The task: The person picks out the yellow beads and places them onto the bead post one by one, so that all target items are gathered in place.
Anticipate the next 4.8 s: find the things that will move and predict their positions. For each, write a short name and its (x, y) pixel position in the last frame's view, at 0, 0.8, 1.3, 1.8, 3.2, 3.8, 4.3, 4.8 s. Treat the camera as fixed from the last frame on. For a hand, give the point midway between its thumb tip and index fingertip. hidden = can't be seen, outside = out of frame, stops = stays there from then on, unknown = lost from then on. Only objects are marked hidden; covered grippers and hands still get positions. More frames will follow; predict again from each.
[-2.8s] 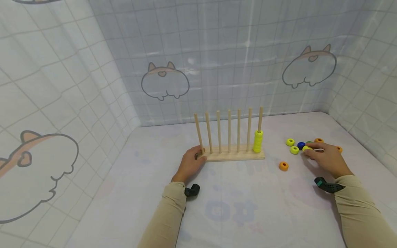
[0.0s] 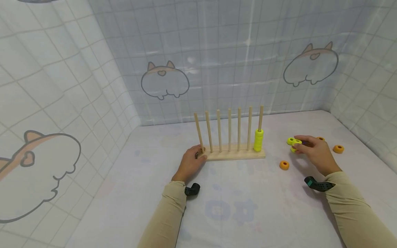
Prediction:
yellow bead: (297, 143) (292, 142) (289, 142) (284, 143) (273, 132) (272, 127) (271, 121) (269, 116)
right hand: (292, 141) (286, 141) (283, 141) (278, 142) (268, 131) (266, 125) (264, 120) (264, 114)

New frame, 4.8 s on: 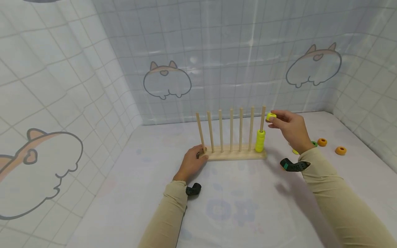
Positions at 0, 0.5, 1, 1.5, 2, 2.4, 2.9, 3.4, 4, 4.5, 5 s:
yellow bead: (271, 117) (271, 109) (270, 104) (269, 102) (268, 102) (266, 102) (265, 103) (265, 104) (264, 106) (262, 129) (262, 129)
right hand: (266, 114) (266, 107) (265, 101) (265, 100) (262, 100) (260, 100) (260, 101) (260, 102) (260, 103) (263, 106) (274, 122)

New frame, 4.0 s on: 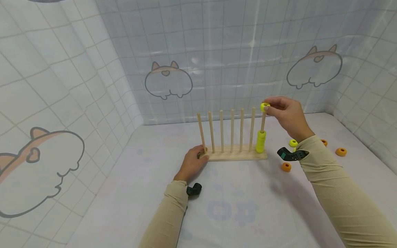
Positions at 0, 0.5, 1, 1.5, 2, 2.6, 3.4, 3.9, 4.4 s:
yellow bead: (265, 107) (262, 129) stops
right hand: (261, 104) (264, 106) (274, 123) (285, 131) (292, 136) (297, 142) (299, 147) (297, 150) (295, 150)

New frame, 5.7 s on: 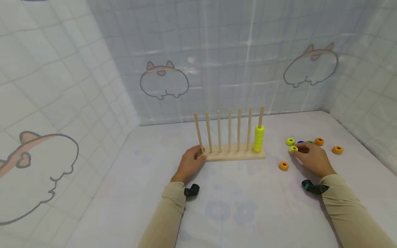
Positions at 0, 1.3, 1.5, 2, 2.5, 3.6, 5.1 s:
yellow bead: (293, 149) (291, 144) (289, 144) (287, 143) (283, 142) (276, 129) (274, 121)
right hand: (291, 150) (288, 143) (285, 143) (283, 142) (279, 139) (271, 128) (269, 119)

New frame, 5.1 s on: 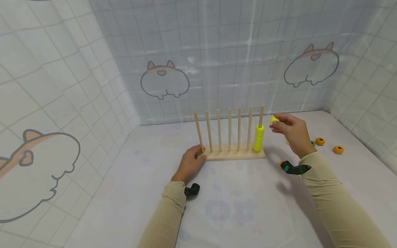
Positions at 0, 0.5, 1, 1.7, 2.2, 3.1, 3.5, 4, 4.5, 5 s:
yellow bead: (274, 121) (274, 118) (272, 114) (272, 108) (271, 105) (267, 103) (267, 102) (265, 102) stops
right hand: (269, 119) (268, 117) (266, 112) (267, 105) (265, 103) (262, 100) (262, 100) (260, 100) stops

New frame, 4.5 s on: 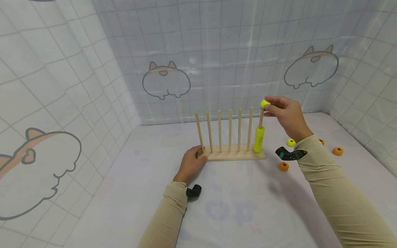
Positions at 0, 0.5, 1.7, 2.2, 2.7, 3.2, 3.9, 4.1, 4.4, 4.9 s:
yellow bead: (265, 104) (264, 104) (261, 125) stops
right hand: (260, 102) (259, 102) (269, 110) (279, 119) (286, 123) (288, 124) (290, 130) (290, 131) (289, 134) (287, 137)

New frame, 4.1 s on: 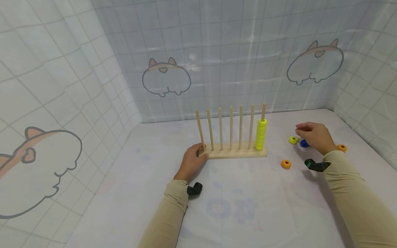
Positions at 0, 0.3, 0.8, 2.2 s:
right hand: (292, 128) (291, 131) (289, 135) (290, 137)

